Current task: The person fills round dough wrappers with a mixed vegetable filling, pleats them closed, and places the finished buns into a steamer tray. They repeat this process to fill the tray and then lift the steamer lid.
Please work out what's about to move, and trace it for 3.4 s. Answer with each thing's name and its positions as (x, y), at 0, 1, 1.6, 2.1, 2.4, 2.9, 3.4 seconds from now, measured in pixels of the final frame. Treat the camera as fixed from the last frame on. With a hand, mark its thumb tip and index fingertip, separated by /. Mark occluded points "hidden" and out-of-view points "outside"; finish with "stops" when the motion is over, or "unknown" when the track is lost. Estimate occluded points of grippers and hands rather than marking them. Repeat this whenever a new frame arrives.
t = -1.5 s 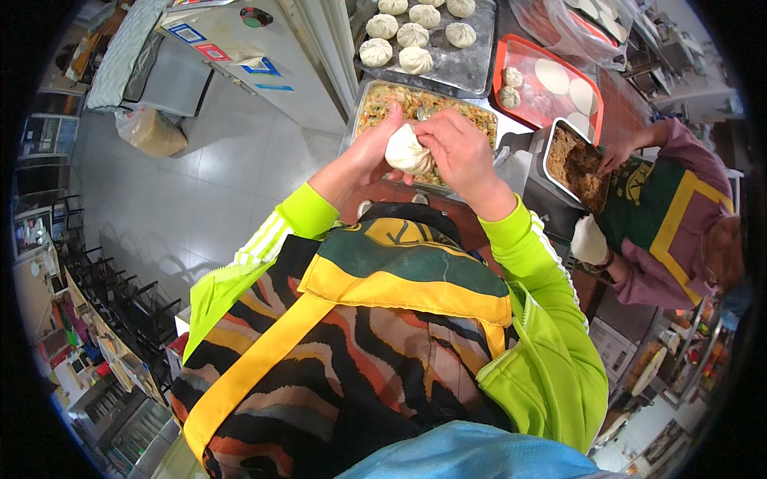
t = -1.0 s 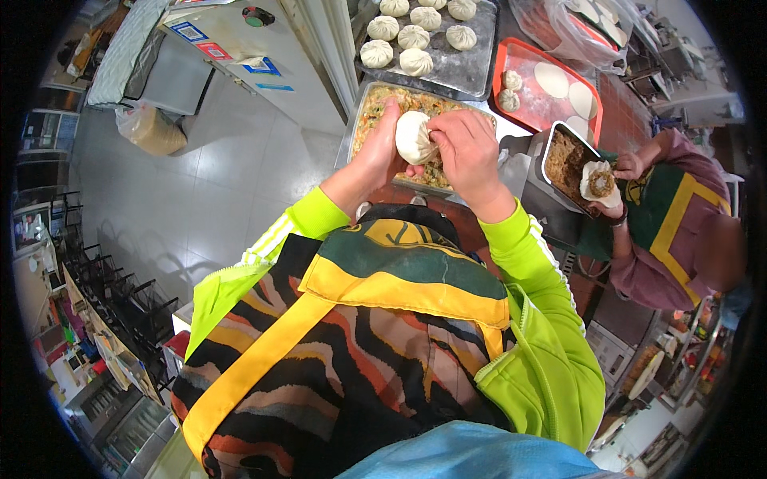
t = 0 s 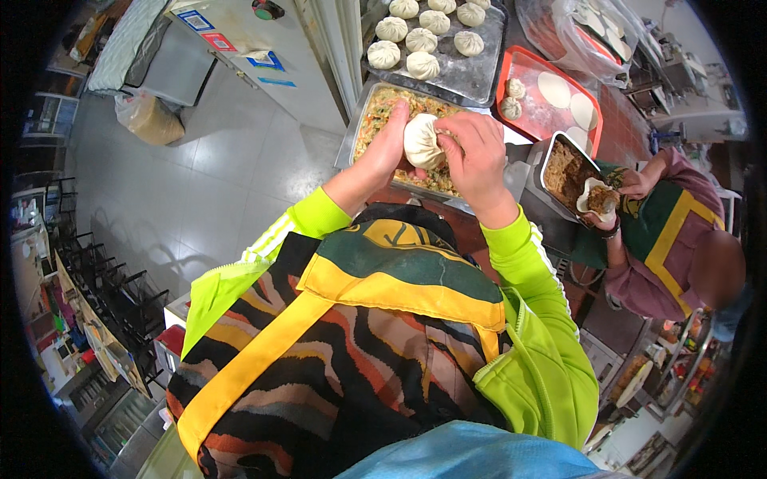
left hand: (399, 99)/(437, 131) (410, 97)/(441, 133) (413, 101)/(442, 139) (400, 92)/(442, 128) (402, 92)/(447, 118) (411, 103)/(449, 120) (396, 93)/(438, 104)
right hand: (441, 136)/(443, 131) (432, 141)/(437, 131) (439, 137)/(442, 130) (448, 128)/(450, 124) (448, 128)/(452, 126) (401, 172)/(431, 114) (427, 144)/(442, 119)

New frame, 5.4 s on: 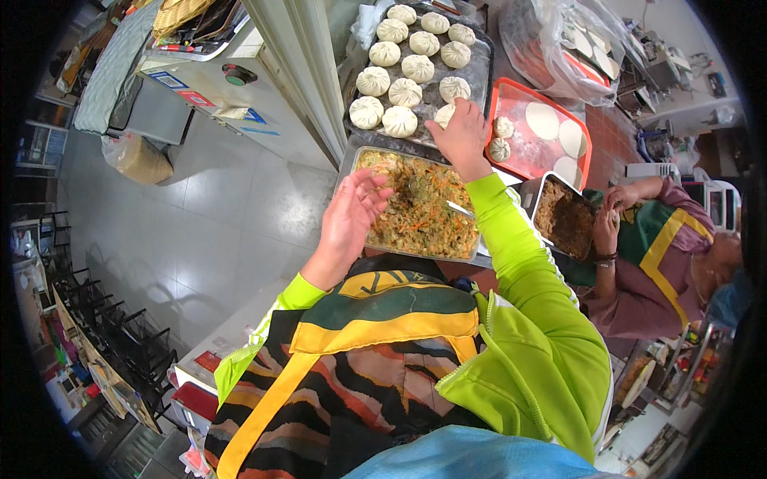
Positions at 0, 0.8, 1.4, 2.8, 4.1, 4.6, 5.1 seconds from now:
left hand: (343, 177)/(370, 172) (338, 191)/(361, 184) (338, 186)/(360, 179) (399, 200)/(411, 198) (601, 368)/(610, 359) (624, 371)/(626, 371) (635, 360)/(640, 360)
right hand: (423, 124)/(449, 102) (424, 130)/(449, 106) (441, 96)/(475, 92) (443, 189)/(462, 157) (617, 355)/(622, 343) (631, 375)/(634, 359) (637, 372)/(639, 363)

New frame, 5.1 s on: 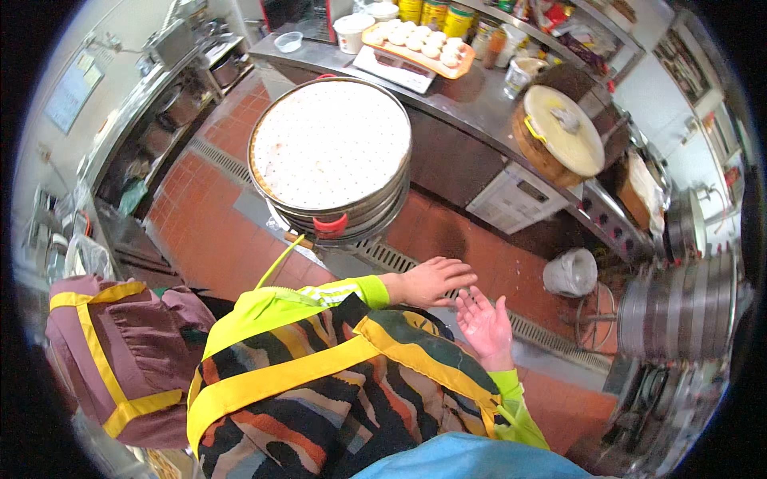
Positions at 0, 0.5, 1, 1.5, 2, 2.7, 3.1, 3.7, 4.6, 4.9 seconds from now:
clear pen with red tip: hidden hidden (358, 32) (342, 31) (320, 30) (405, 450) outside outside (134, 466) (126, 456)
red pen cap: hidden hidden hidden hidden (318, 50) (409, 424) outside outside outside outside
left hand: (452, 305)/(473, 278) (393, 187)/(393, 156) (373, 145)/(360, 129) (386, 119)/(369, 107) (389, 138)/(368, 124) (399, 432)/(423, 416) outside outside outside outside
right hand: (504, 294)/(474, 288) (430, 120)/(418, 130) (355, 56)/(357, 57) (350, 45)/(351, 46) (315, 33)/(314, 34) (368, 424)/(367, 422) outside outside (132, 458)/(132, 453) (122, 447)/(123, 444)

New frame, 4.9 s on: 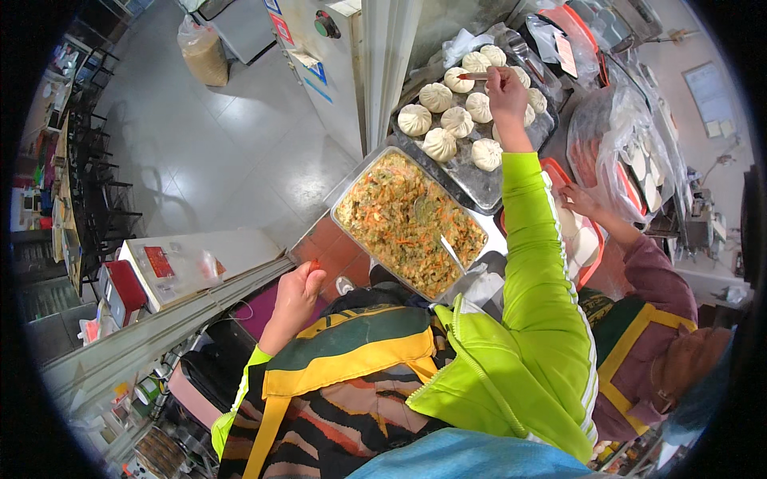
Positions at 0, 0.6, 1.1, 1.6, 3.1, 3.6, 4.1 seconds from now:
clear pen with red tip: (476, 77) (492, 49) (509, 44) (528, 61) (492, 147) (465, 158) (481, 147)
red pen cap: (314, 266) (321, 239) (327, 227) (332, 221) (314, 241) (314, 243) (322, 237)
left hand: (325, 270)/(317, 278) (334, 242)/(323, 253) (339, 228)/(329, 241) (344, 224)/(333, 237) (324, 248)/(311, 253) (325, 249)/(311, 255) (333, 244)/(319, 253)
right hand: (485, 71)/(487, 77) (502, 45)/(506, 52) (517, 37)/(522, 45) (537, 53)/(540, 63) (504, 147)/(503, 147) (479, 158)/(479, 156) (497, 151)/(496, 151)

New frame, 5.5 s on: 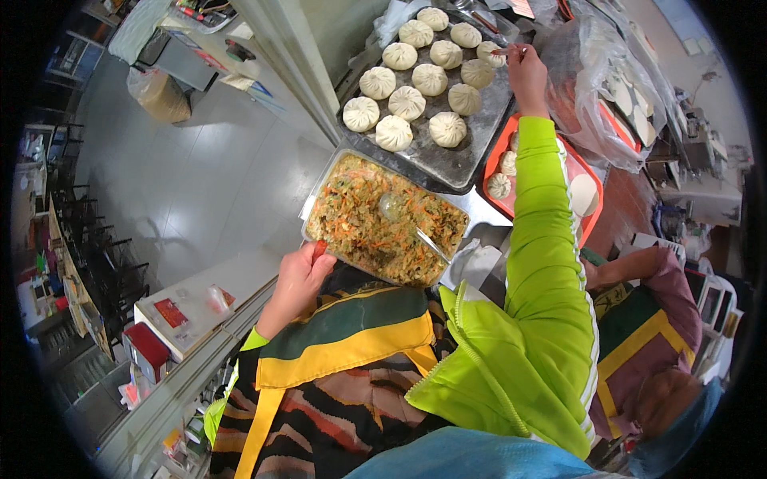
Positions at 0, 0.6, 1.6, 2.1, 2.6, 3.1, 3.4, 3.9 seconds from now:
clear pen with red tip: (502, 51) (370, 221) (280, 266) (177, 45) (150, 33) (172, 9) (177, 9) hidden
red pen cap: (319, 249) (319, 250) (257, 269) (156, 80) (143, 54) hidden hidden hidden
left hand: (332, 256)/(322, 259) (336, 257)/(317, 263) (264, 260)/(265, 262) (154, 91)/(158, 84) (143, 61)/(144, 61) (185, 6)/(169, 32) (174, 20)/(165, 32) (283, 143)/(285, 141)
right hand: (512, 45)/(516, 51) (406, 194)/(391, 200) (290, 262)/(285, 262) (297, 271)/(291, 254) (355, 275)/(346, 265) (359, 246)/(349, 235) (361, 170)/(367, 159) (350, 116)/(338, 102)

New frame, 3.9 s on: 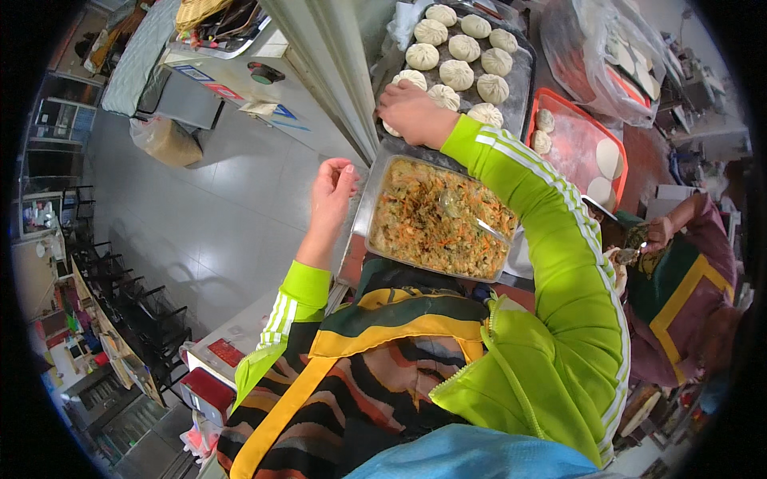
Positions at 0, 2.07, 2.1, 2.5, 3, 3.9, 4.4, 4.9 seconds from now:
pleated white bun: (393, 123) (376, 153) (378, 155) (384, 155) (386, 159) (351, 176) (323, 189) (369, 209)
pleated white bun: (409, 80) (418, 139) (419, 139) (425, 137) (419, 141) (408, 149) (379, 156) (433, 178)
pleated white bun: (422, 56) (385, 126) (386, 127) (390, 124) (388, 126) (362, 145) (332, 155) (381, 167)
pleated white bun: (430, 32) (421, 19) (422, 20) (427, 20) (417, 127) (391, 163) (360, 175) (418, 203)
pleated white bun: (440, 16) (440, 16) (440, 16) (440, 16) (440, 16) (440, 16) (428, 17) (527, 51)
pleated white bun: (475, 26) (475, 26) (475, 26) (475, 26) (475, 26) outside outside (557, 50)
left hand: (349, 163)/(348, 160) (349, 80)/(401, 76) (350, 80)/(403, 76) (350, 84)/(403, 79) (355, 94)/(401, 84) (324, 100)/(381, 90) (293, 118)/(354, 104) (351, 125)/(422, 122)
right hand: (406, 126)/(391, 114) (409, 21)/(436, 6) (410, 21)/(437, 5) (412, 22)/(433, 13) (413, 132)/(406, 79) outside outside (584, 37)/(555, 24)

